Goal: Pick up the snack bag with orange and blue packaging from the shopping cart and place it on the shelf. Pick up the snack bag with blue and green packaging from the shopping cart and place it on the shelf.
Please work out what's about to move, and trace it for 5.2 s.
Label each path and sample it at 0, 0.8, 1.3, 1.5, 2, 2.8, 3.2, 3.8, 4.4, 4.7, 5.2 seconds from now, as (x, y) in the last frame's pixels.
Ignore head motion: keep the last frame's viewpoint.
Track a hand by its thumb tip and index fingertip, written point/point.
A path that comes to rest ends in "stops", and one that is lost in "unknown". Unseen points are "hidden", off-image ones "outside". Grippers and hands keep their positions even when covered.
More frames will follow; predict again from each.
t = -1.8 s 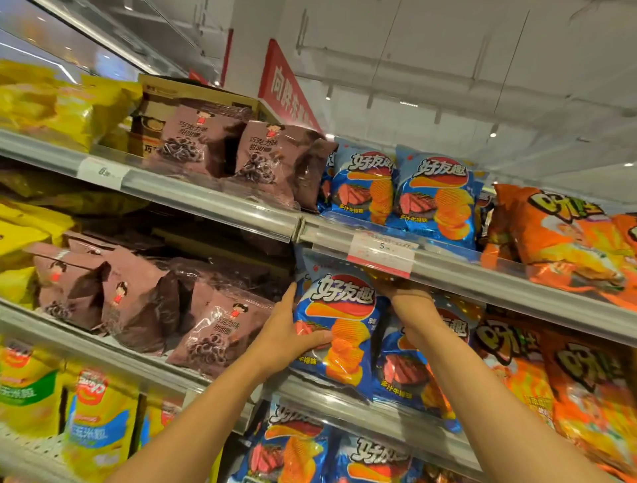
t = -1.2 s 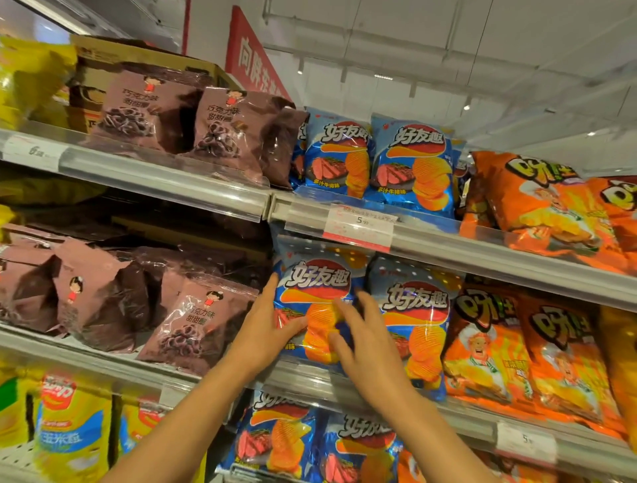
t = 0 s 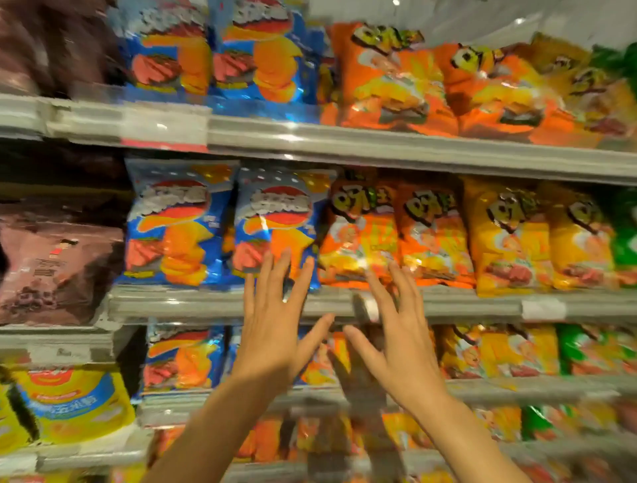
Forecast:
left hand: (331, 314)/(312, 256) outside outside outside outside outside outside outside outside outside outside
right hand: (346, 321)/(367, 270) outside outside outside outside outside outside outside outside outside outside

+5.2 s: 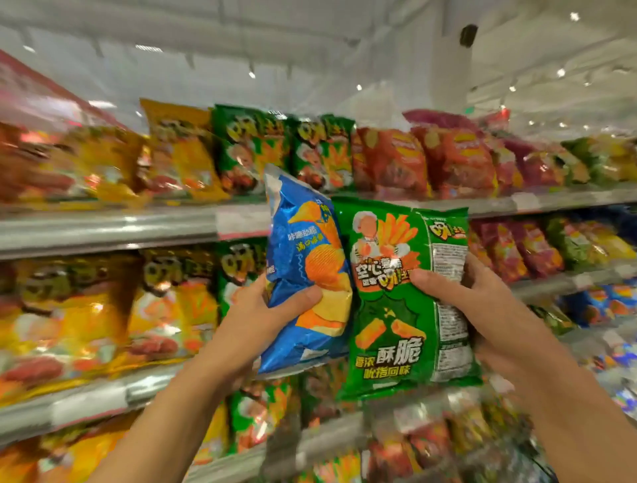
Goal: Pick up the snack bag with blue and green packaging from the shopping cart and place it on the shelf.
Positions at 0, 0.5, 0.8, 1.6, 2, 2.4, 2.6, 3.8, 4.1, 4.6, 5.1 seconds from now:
blue potato chip bag: (307, 274) (157, 197) (190, 82) (262, 130) (264, 131) (268, 129) (271, 130) (258, 136) (259, 135) (257, 136) (243, 125)
green potato stick bag: (406, 297) (248, 216) (297, 110) (327, 154) (327, 149) (340, 143) (335, 154) (338, 163) (339, 163) (328, 161) (320, 156)
left hand: (316, 295)/(314, 275) (154, 213)/(171, 191) (204, 115)/(209, 101) (272, 148)/(261, 139) (272, 147)/(259, 135) (275, 146)/(263, 133) (278, 147)/(266, 133) (264, 152)/(256, 139) (266, 151)/(257, 137) (266, 150)/(254, 138) (246, 142)/(243, 135)
right hand: (413, 289)/(415, 255) (259, 180)/(280, 158) (305, 79)/(311, 76) (298, 148)/(316, 122) (333, 174)/(341, 137) (360, 161)/(354, 147) (357, 135)/(361, 140) (337, 152)/(353, 143) (333, 147)/(353, 142) (321, 149)/(325, 121) (300, 160)/(306, 133)

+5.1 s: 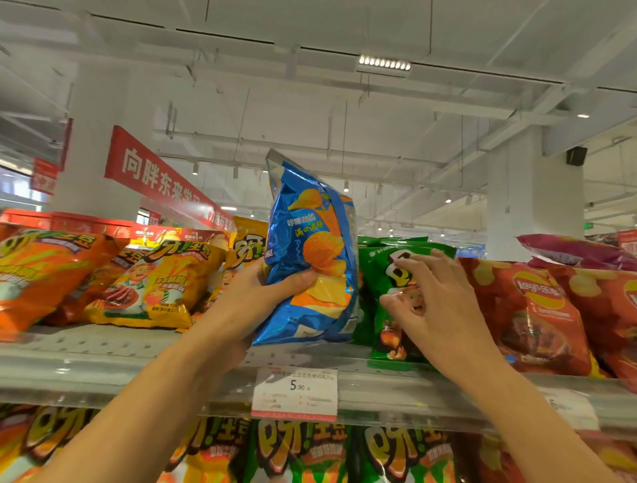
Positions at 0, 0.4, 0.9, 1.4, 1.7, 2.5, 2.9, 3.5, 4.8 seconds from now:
blue potato chip bag: (310, 254) (162, 232) outside outside outside outside outside outside outside
left hand: (308, 275)/(308, 263) (129, 261)/(142, 245) outside outside outside outside outside outside outside
right hand: (379, 299)/(389, 262) (181, 333)/(199, 295) outside outside outside outside outside outside outside

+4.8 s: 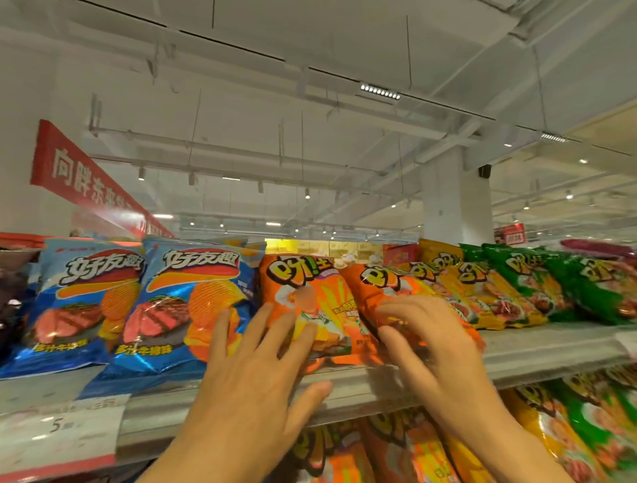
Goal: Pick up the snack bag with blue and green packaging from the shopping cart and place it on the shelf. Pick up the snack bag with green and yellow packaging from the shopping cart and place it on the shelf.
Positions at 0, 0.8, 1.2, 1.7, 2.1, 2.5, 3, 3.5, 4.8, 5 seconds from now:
left hand: (325, 384)/(305, 351) (443, 356)/(407, 325) (474, 363)/(418, 333) outside outside outside outside outside outside outside
right hand: (390, 323)/(382, 301) (436, 351)/(403, 312) (526, 363)/(499, 323) outside outside outside outside outside outside outside

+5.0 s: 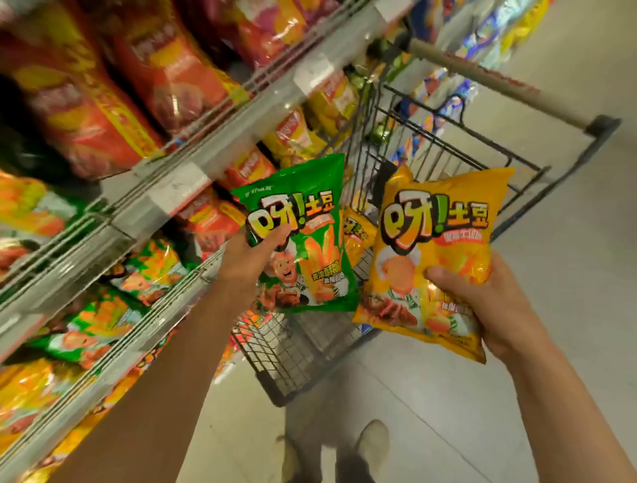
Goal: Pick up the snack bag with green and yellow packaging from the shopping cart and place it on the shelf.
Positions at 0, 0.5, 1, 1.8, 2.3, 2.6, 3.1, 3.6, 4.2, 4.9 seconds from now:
green potato stick bag: (301, 239) (103, 355) hidden hidden hidden hidden hidden hidden hidden hidden
yellow potato stick bag: (433, 261) (271, 338) hidden hidden hidden hidden hidden hidden hidden hidden
left hand: (284, 226)/(278, 221) (37, 357)/(73, 292) unknown
right hand: (426, 275)/(435, 243) (252, 388)/(285, 294) unknown

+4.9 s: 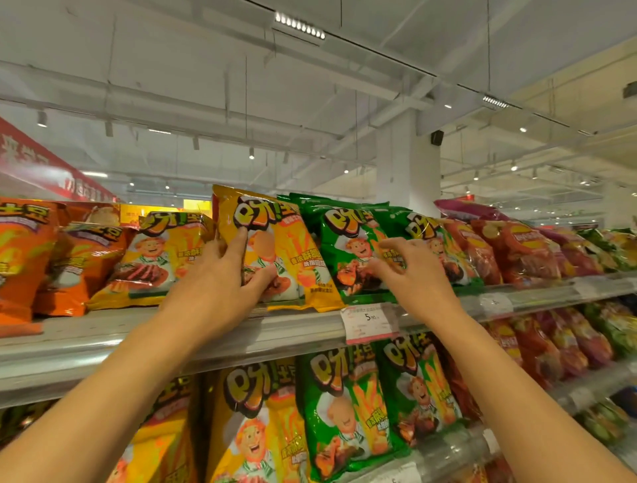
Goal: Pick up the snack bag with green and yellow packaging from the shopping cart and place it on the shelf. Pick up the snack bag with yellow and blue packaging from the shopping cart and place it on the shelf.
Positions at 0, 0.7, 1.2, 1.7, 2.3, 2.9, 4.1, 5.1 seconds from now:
yellow potato stick bag: (276, 251) hidden hidden hidden hidden hidden hidden (299, 247)
yellow potato stick bag: hidden outside outside outside outside outside outside (173, 378)
blue potato chip bag: hidden outside outside outside outside outside outside (402, 332)
left hand: (277, 264)/(245, 221) (603, 477)/(588, 441) outside outside outside outside outside (154, 368)/(117, 282)
right hand: (368, 259)/(377, 241) (618, 418)/(617, 405) outside outside outside outside outside (412, 346)/(404, 295)

